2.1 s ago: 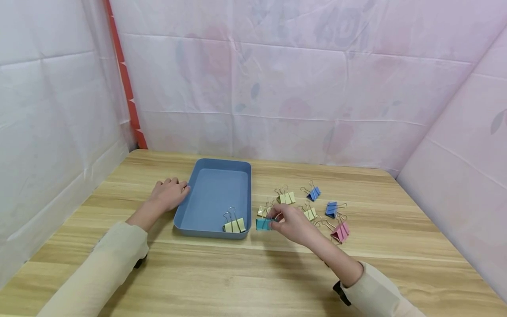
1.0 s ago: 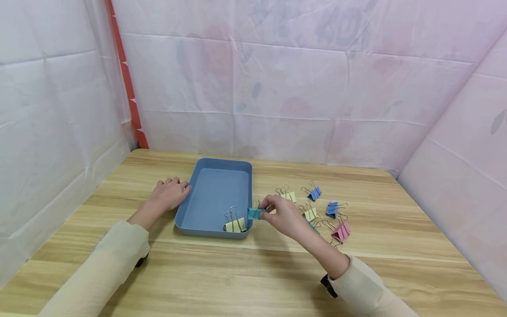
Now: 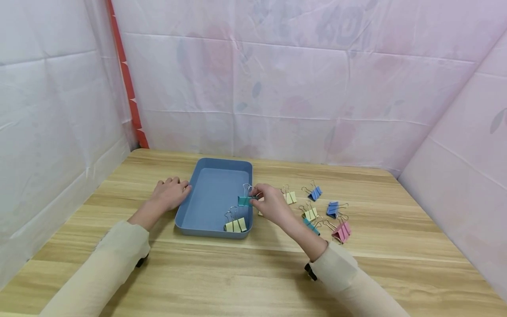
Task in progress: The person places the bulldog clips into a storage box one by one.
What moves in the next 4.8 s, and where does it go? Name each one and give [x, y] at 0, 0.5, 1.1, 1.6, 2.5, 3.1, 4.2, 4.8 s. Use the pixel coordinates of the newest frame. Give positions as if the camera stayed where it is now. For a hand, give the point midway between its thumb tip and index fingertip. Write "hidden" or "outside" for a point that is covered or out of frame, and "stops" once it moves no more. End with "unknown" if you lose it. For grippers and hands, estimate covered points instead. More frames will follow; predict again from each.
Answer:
teal binder clip: [244, 202] [239, 201] [239, 212] stops
right hand: [257, 201] [251, 201] [247, 208] [246, 207] [265, 192] [280, 199] [281, 214] unknown

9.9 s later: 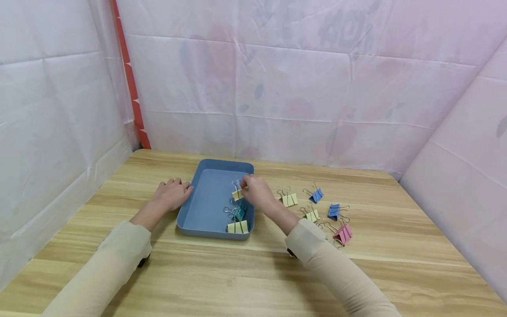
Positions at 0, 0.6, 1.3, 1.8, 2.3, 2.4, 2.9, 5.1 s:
right hand: [250, 191] [251, 193] [255, 189] [272, 188] [305, 205] [311, 209] [336, 239] [336, 258]

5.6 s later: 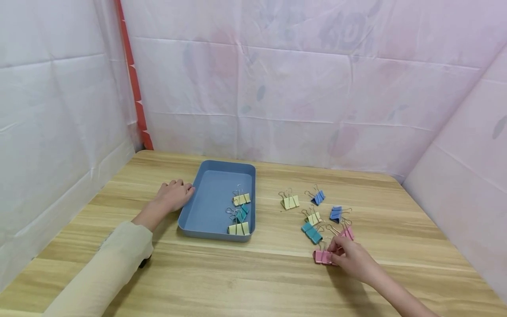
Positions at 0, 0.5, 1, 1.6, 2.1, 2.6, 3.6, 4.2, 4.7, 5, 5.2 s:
pink binder clip: [323, 257] [322, 254] [318, 253] [310, 246] [297, 238] [287, 233] [274, 220] [268, 212] [264, 207] [258, 202] [257, 201]
right hand: [340, 260] [339, 257] [333, 254] [324, 247] [312, 239] [302, 234] [289, 220] [282, 213] [276, 207] [270, 203] [270, 202]

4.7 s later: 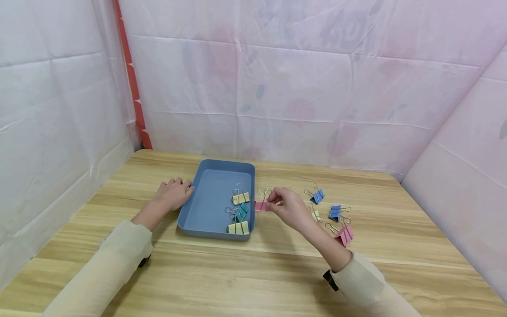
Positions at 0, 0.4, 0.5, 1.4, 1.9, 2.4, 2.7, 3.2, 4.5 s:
pink binder clip: [263, 206] [258, 201] [257, 200] [250, 197] [248, 195] [243, 196] [240, 197] [240, 199] [243, 201]
right hand: [276, 206] [270, 202] [269, 201] [263, 197] [260, 195] [256, 195] [253, 196] [251, 198] [274, 198]

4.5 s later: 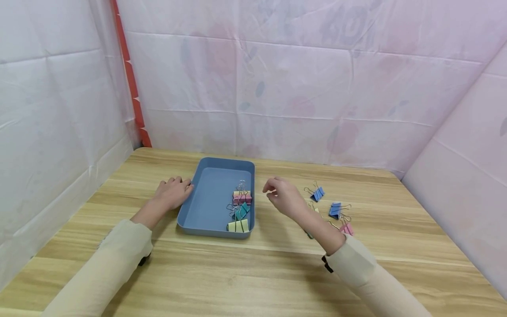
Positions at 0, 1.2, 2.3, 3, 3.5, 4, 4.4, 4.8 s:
teal binder clip: [309, 235] [309, 235] [308, 231] [306, 232] [303, 231] [301, 232] [299, 228] [296, 226]
right hand: [274, 196] [325, 221] [318, 220] [317, 232] [314, 233] [314, 231] [312, 228] [310, 226]

